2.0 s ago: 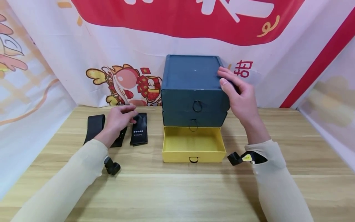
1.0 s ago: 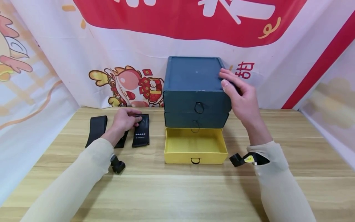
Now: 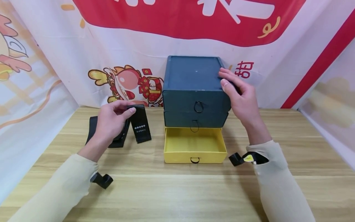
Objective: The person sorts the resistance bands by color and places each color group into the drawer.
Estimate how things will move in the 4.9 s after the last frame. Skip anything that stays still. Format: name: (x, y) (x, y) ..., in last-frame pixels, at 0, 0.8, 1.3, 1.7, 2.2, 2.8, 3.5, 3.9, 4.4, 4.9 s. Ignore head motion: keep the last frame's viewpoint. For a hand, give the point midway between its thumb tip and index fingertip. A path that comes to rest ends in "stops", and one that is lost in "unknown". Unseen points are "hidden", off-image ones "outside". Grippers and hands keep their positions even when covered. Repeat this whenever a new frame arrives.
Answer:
black resistance band with white print: (140, 124) (147, 116) (158, 118) (170, 122) (178, 132) (180, 139) stops
left hand: (132, 106) (137, 96) (149, 97) (162, 103) (173, 115) (177, 126) (176, 135) (176, 136) (175, 135) (174, 133)

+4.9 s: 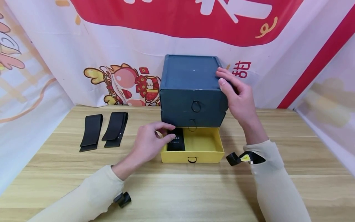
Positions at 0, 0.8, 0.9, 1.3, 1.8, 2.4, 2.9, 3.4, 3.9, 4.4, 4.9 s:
black resistance band: (115, 129) (115, 129) (115, 129) (115, 129) (115, 129) (115, 129) (115, 129) (118, 129) (119, 126) (127, 117) hidden
left hand: (172, 132) (129, 101) (124, 99) (110, 95) (111, 103) (114, 110) (115, 112) (115, 113) (114, 108) (114, 99) (120, 95)

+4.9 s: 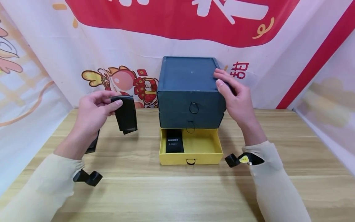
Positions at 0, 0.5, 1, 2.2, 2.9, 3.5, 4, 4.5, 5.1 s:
black resistance band: (126, 115) (137, 116) (151, 118) (180, 126) (186, 131) (190, 136) (190, 142) stops
left hand: (118, 97) (128, 99) (142, 100) (173, 110) (179, 116) (184, 122) (185, 134) (183, 141) (182, 136)

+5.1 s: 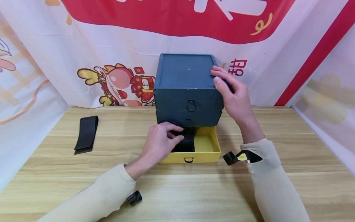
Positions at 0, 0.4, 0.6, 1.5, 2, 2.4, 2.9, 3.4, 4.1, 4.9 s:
black resistance band: (87, 134) (87, 134) (87, 134) (87, 134) (87, 134) (87, 134) (87, 134) (86, 135) (92, 130) (123, 121)
left hand: (180, 135) (180, 133) (177, 133) (119, 107) (93, 103) (82, 109) (83, 114) (87, 116) (96, 108) (120, 102)

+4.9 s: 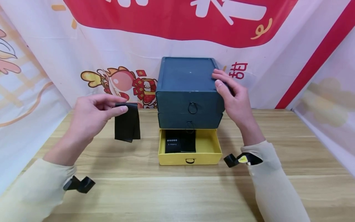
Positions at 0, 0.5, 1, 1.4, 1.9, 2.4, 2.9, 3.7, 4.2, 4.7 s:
black resistance band: (127, 123) (144, 125) (160, 126) (176, 129) (188, 132) (202, 137) (210, 140) (208, 143) (207, 141) (205, 140)
left hand: (123, 104) (141, 103) (158, 105) (173, 110) (184, 115) (197, 124) (205, 131) (204, 142) (203, 141) (204, 139)

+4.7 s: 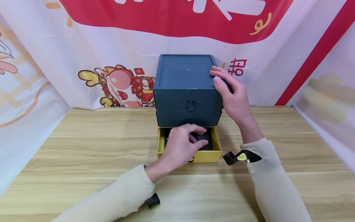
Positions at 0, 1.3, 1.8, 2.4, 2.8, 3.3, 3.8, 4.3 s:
yellow drawer: (189, 146) (189, 146) (189, 146) (189, 144) (188, 140) (187, 136) stops
left hand: (203, 137) (188, 164) (187, 162) (186, 160) (185, 153) (185, 143) (185, 139) (184, 138)

